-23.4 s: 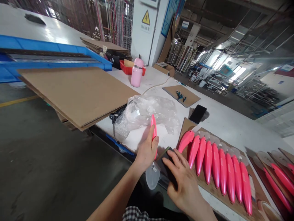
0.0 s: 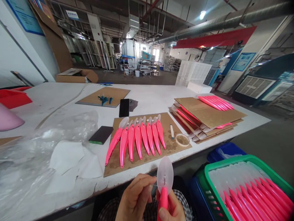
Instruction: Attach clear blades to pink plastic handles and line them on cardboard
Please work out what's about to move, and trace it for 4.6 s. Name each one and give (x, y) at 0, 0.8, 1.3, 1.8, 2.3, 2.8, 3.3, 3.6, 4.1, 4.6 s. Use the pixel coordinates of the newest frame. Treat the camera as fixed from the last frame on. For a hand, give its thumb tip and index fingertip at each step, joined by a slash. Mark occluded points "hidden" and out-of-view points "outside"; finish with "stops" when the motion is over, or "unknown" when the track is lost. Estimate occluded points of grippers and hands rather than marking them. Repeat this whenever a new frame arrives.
pink lure-shaped handle with clear blade: (164, 198) (164, 203) (163, 205) (161, 205) (161, 203) (161, 207) stops
left hand: (151, 187)/(157, 182) (156, 189)/(160, 187) (151, 185)/(155, 184) (150, 186)/(154, 187) (152, 189)/(154, 182) (155, 192)/(155, 187) (152, 190)/(154, 186) (153, 190)/(154, 188) stops
right hand: (163, 212)/(159, 186) (160, 216)/(159, 189) (159, 219)/(159, 189) (154, 218)/(158, 190) (154, 218)/(157, 187) (154, 220)/(160, 189) outside/(160, 190) (156, 219)/(160, 189) stops

